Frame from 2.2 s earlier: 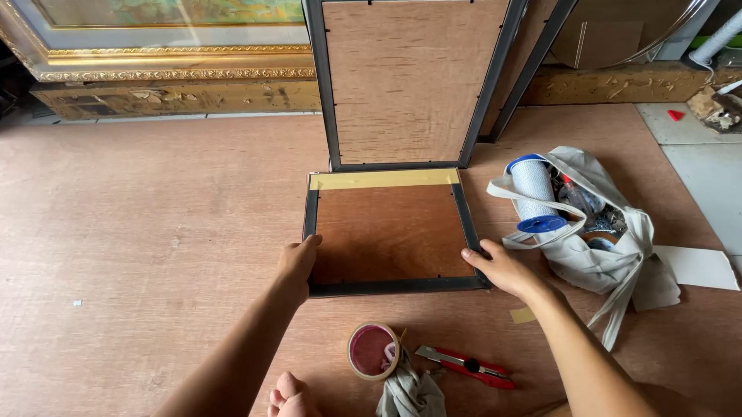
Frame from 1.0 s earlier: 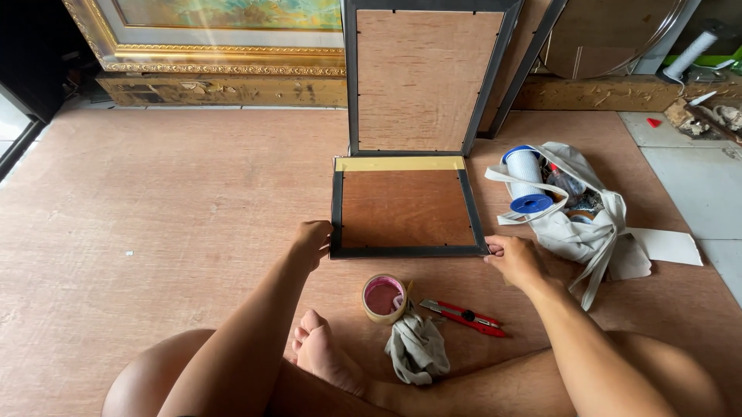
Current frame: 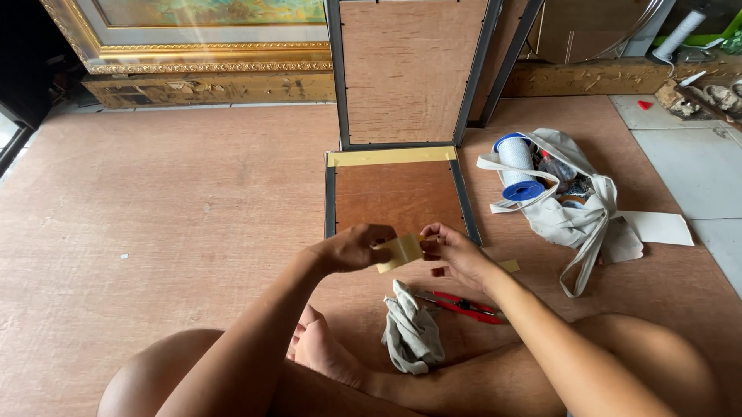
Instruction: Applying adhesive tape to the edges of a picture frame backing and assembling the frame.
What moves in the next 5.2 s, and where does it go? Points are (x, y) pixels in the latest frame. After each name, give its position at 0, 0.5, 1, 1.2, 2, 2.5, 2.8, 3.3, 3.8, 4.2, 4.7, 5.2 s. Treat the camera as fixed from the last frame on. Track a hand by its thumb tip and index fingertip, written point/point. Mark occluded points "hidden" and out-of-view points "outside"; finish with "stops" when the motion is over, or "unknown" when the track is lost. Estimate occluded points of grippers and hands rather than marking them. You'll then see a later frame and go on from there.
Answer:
roll of tan adhesive tape: (392, 251) (313, 232) (299, 247) (301, 249) (307, 248) (306, 248) (307, 248) (306, 248) (307, 248) (308, 247) (306, 242) (299, 239)
left hand: (394, 254)/(400, 247) (339, 226)/(319, 222) (328, 244)/(313, 228) (327, 247)/(319, 230) (322, 246)/(324, 230) (323, 246)/(324, 230) (322, 245)/(324, 230) (322, 245)/(324, 231) (322, 246)/(325, 231) (324, 246)/(325, 231) (322, 245)/(321, 235) (324, 248)/(318, 232)
right hand: (419, 245)/(420, 235) (471, 204)/(483, 191) (472, 226)/(482, 211) (473, 230)/(484, 212) (473, 233)/(488, 210) (472, 233)/(488, 209) (471, 232)/(488, 208) (479, 242)/(498, 219) (477, 235)/(493, 215) (478, 238)/(492, 218) (477, 236)/(491, 216) (449, 232)/(459, 229)

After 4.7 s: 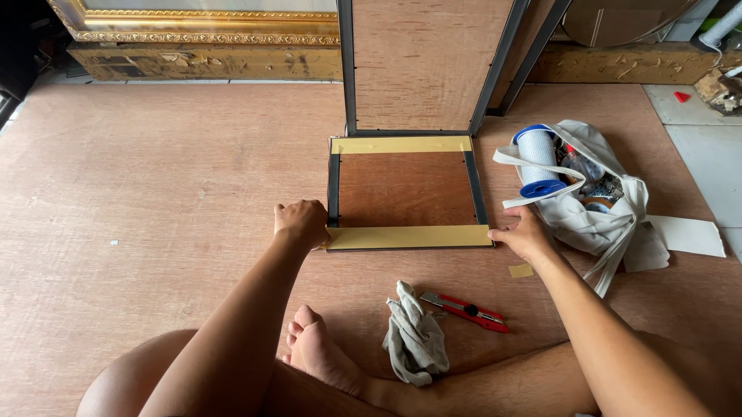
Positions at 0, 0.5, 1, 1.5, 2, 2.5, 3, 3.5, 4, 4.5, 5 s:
grey cloth rag: (415, 336) (415, 336) (423, 308) (449, 286) (442, 301) (462, 290) (457, 291) (447, 281) (399, 270) (397, 267) (451, 286)
left hand: (323, 240)/(322, 229) (324, 242)/(319, 225) (325, 238)/(320, 222) (321, 231)/(322, 222) (318, 222)/(320, 223) stops
right hand: (489, 235)/(505, 215) (461, 234)/(472, 231) (421, 270)/(415, 260) (412, 271)/(402, 243) (423, 262)/(416, 243) (470, 263)/(458, 240) (454, 264)/(447, 239) (411, 269)/(398, 241) (347, 257)/(330, 242) (340, 248)/(330, 237) (459, 250)/(453, 231)

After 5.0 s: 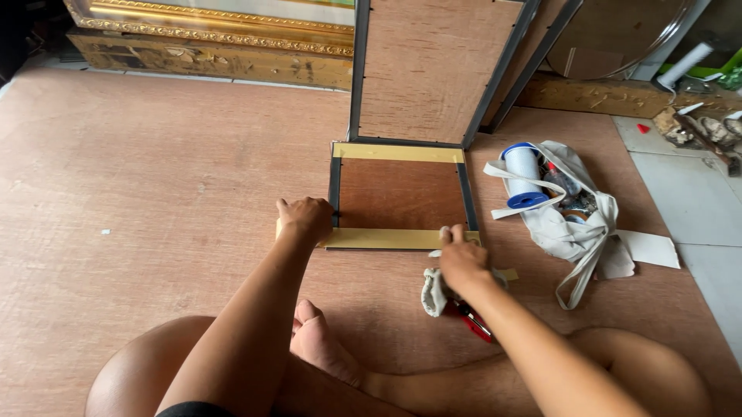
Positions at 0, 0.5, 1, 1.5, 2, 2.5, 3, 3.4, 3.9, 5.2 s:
grey cloth rag: (444, 290) (476, 292) (468, 303) (407, 269) (392, 271) (366, 316) stops
red utility knife: (473, 322) (473, 322) (473, 322) (473, 322) (473, 322) (473, 322) (444, 270) (324, 262) (306, 262) (298, 261)
right hand: (454, 255)/(447, 237) (492, 257)/(477, 233) (462, 266)/(454, 249) (360, 258)/(345, 247) (337, 253)/(328, 247) (362, 300)/(357, 274) (440, 276)/(443, 277) (324, 252)/(341, 260) (319, 260)/(337, 262) (313, 258)/(330, 265)

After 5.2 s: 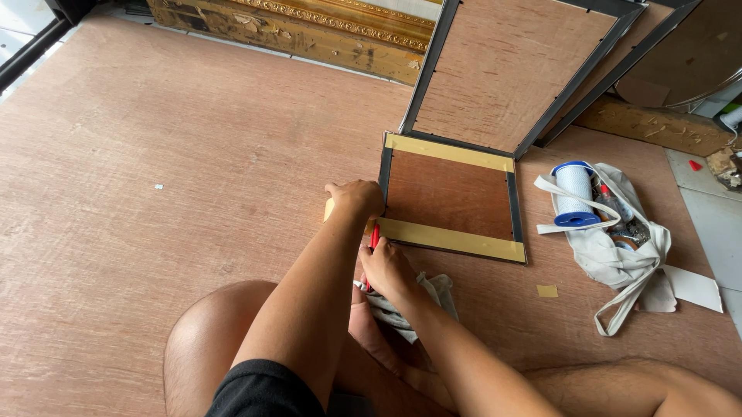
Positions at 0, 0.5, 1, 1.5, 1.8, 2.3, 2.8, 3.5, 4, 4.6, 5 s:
roll of tan adhesive tape: (342, 212) (342, 212) (342, 212) (341, 213) (340, 214) (337, 216) (336, 216) (336, 216) (346, 216) (398, 214) (423, 291)
red utility knife: (373, 246) (374, 245) (374, 246) (374, 244) (374, 244) (375, 247) (373, 257) (374, 266) (463, 261) (478, 294) (485, 301)
left hand: (367, 208)/(370, 202) (366, 206)/(370, 203) (365, 209)/(369, 203) (365, 211)/(370, 202) (365, 212)/(368, 199) (368, 218)/(367, 200) (368, 221)/(366, 200) (368, 220)/(366, 201) (363, 219)/(351, 198) (419, 235)/(399, 214) (468, 300)/(431, 280)
right hand: (360, 245)/(372, 255) (361, 245)/(371, 256) (360, 246)/(370, 258) (361, 245)/(370, 257) (365, 242)/(372, 254) (365, 246)/(372, 257) (366, 260)/(372, 269) (367, 269)/(377, 278) (452, 265)/(459, 264) (479, 303)/(475, 280) (490, 291)/(483, 281)

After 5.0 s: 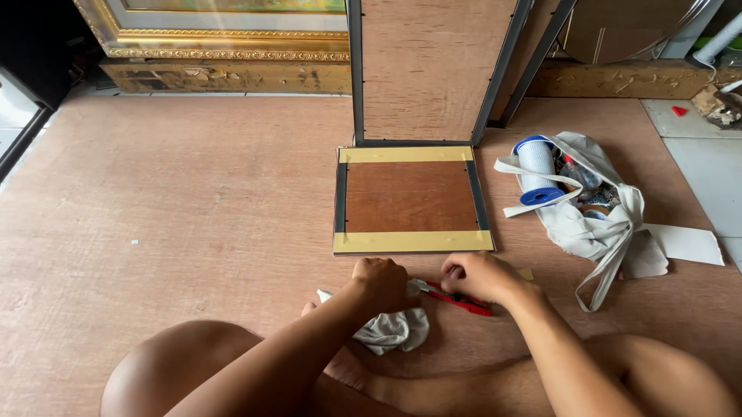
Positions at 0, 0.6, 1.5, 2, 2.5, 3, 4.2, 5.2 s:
small black picture frame with dark wood backing: (409, 198) (409, 198) (407, 143) (416, 128) (413, 159) (418, 180) (409, 200) (411, 198)
left hand: (428, 300)/(395, 285) (365, 201)/(334, 208) (326, 133)/(315, 161) (354, 118)/(313, 119) (371, 119)/(277, 59) (369, 201)/(355, 214) (362, 221)/(345, 216) (391, 311)/(393, 297)
right hand: (446, 288)/(443, 279) (465, 211)/(481, 203) (469, 189)/(486, 191) (488, 178)/(549, 143) (506, 172)/(504, 177) (487, 191)/(487, 200) (470, 222)/(481, 204) (424, 281)/(423, 262)

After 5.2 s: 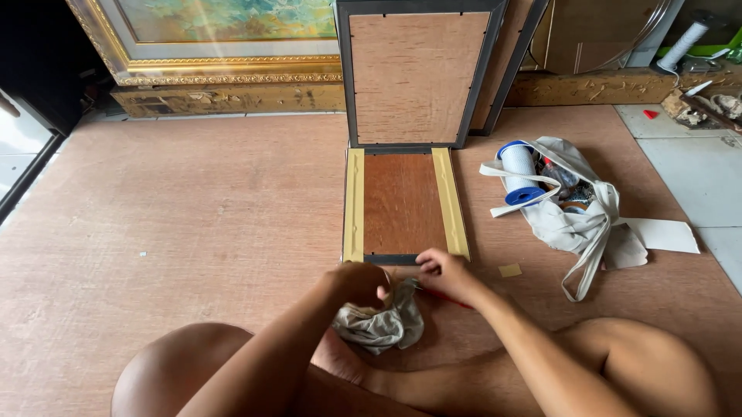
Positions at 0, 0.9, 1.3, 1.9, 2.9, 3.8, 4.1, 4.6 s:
roll of tan adhesive tape: (371, 294) (386, 249) (355, 239) (328, 249) (334, 250) stops
left hand: (385, 307)/(387, 294) (398, 252)/(400, 254) (381, 240)/(361, 237) (354, 257)/(335, 243) (359, 260)/(337, 237) stops
right hand: (416, 278)/(415, 260) (416, 241)/(415, 221) (424, 236)/(436, 217) (439, 242)/(440, 236) (444, 248)/(445, 246) (443, 249)/(445, 246) (448, 256)/(447, 246) (449, 260)/(448, 246)

